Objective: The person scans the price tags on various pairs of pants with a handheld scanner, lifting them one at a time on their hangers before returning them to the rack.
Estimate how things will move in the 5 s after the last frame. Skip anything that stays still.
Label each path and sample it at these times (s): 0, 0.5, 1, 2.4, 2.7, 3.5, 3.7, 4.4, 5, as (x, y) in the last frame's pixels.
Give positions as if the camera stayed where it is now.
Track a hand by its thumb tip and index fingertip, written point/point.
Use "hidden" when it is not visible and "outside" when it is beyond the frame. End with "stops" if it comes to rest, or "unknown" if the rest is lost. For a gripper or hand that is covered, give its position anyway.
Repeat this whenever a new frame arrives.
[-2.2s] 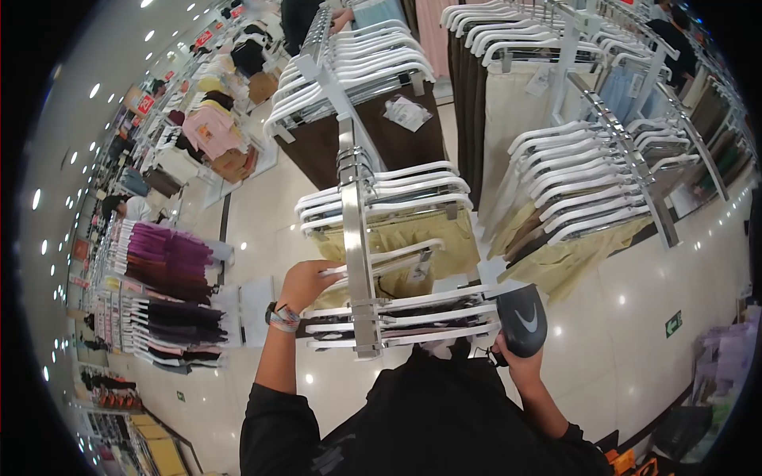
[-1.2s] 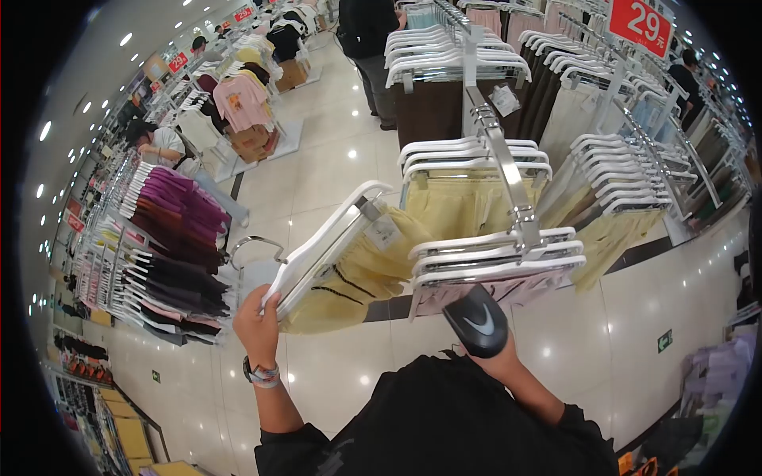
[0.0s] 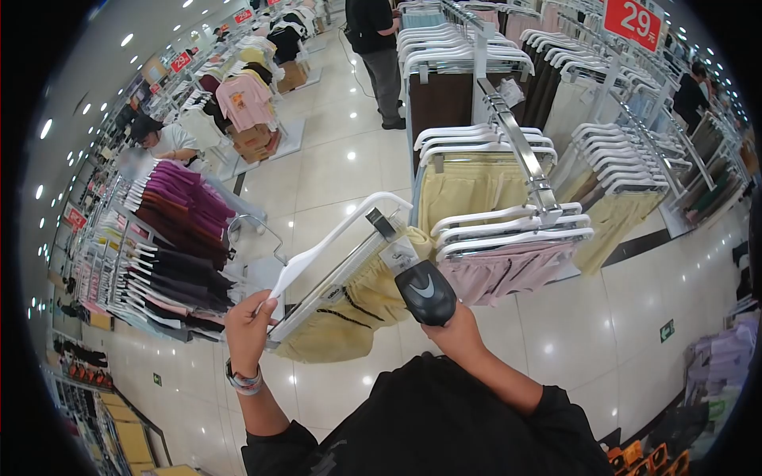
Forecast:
black handheld barcode scanner: (426, 294) (434, 288) (509, 297) (599, 241) (600, 239) (591, 240) (590, 251) (587, 264) (609, 252)
yellow shorts on white hanger: (345, 303) (349, 294) (380, 228) (524, 205) (526, 205) hidden hidden hidden hidden
yellow shorts on white hanger: (476, 186) (476, 186) (476, 186) (476, 186) (476, 186) (477, 195) (477, 198) (480, 200) (478, 205)
left hand: (273, 298)/(274, 294) (275, 293)/(275, 289) (309, 229)/(304, 221) (491, 209)/(487, 204) (492, 212)/(490, 199) (455, 148)/(457, 135) (470, 154)/(469, 145) (487, 155)/(475, 156) (485, 169)/(481, 169)
right hand: (423, 322)/(430, 301) (429, 316)/(438, 287) (496, 322)/(506, 299) (585, 256)/(589, 240) (585, 253)/(589, 234) (572, 246)/(580, 236) (568, 255)/(576, 247) (562, 269)/(574, 259) (593, 255)/(598, 248)

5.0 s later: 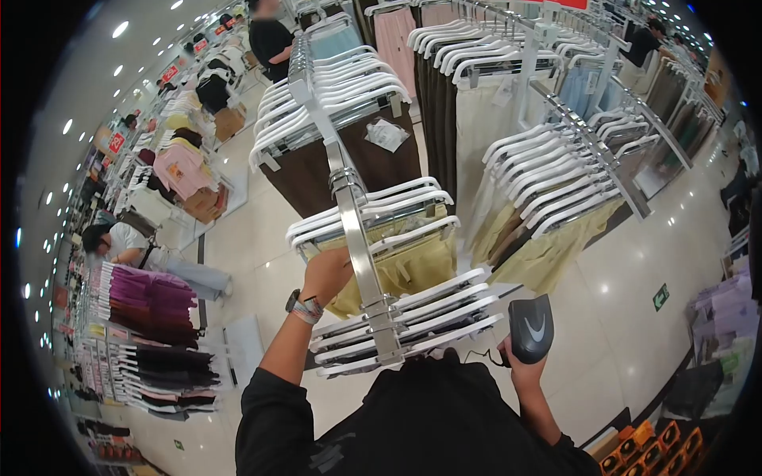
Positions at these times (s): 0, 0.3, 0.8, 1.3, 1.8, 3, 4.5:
black handheld barcode scanner: (530, 331) (523, 315) (479, 349) (363, 421) (379, 430) (260, 439) (521, 302)
yellow shorts on white hanger: (391, 264) (380, 282) (320, 301) (279, 334) (260, 396) (275, 400) (363, 300)
left hand: (355, 262)/(354, 260) (338, 292)/(328, 290) (270, 332)/(267, 327) (207, 386)/(203, 382) (157, 396)/(158, 386) (191, 381)/(191, 365) (343, 296)/(336, 288)
right hand: (505, 339)/(513, 327) (501, 327)/(505, 315) (459, 360)/(465, 344) (355, 432)/(349, 415) (356, 433)/(356, 426) (270, 462)/(277, 457) (496, 325)/(502, 302)

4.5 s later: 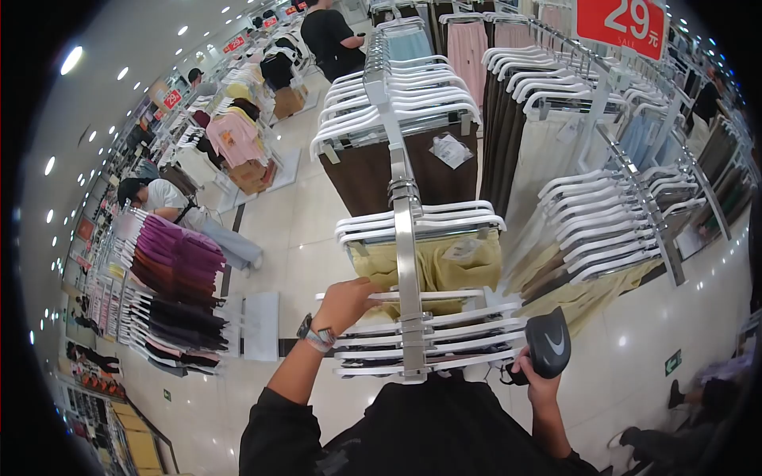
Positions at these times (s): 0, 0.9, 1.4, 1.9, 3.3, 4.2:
black handheld barcode scanner: (547, 344) (548, 340) (553, 347) (556, 358) (491, 404) (289, 398)
yellow shorts on white hanger: (393, 306) (431, 306) hidden hidden hidden hidden
yellow shorts on white hanger: (429, 259) (429, 259) (429, 259) (430, 258) (334, 299) (283, 355)
left hand: (378, 301)/(373, 292) (384, 312)/(384, 303) (380, 267)/(384, 254) (385, 241)/(384, 233) (300, 296)/(298, 287) (203, 381)/(207, 374)
right hand: (518, 361)/(528, 340) (519, 357)/(527, 340) (526, 361)/(534, 342) (529, 370)/(538, 352) (456, 411)/(469, 394) (287, 422)/(289, 411)

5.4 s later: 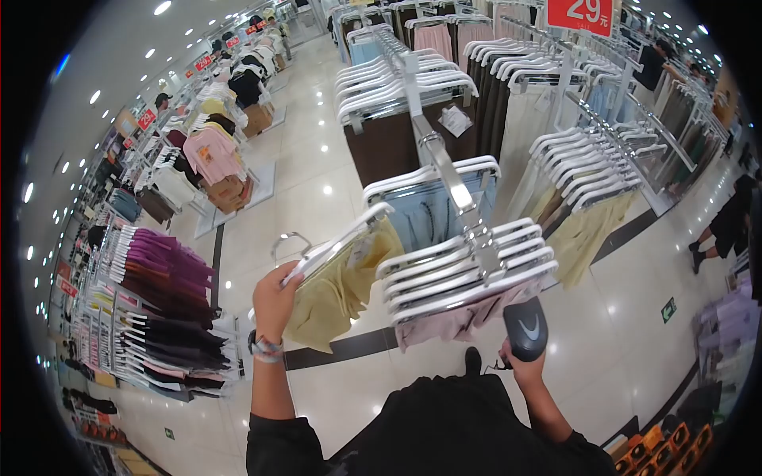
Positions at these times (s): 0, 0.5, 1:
black handheld barcode scanner: (525, 328) (566, 278) (562, 265)
yellow shorts on white hanger: (338, 282) (455, 233) (480, 213)
left hand: (299, 275)/(296, 264) (427, 233)/(427, 225) (449, 211)/(451, 203)
right hand: (500, 349)/(511, 330) (550, 295)/(552, 279) (549, 287)/(549, 265)

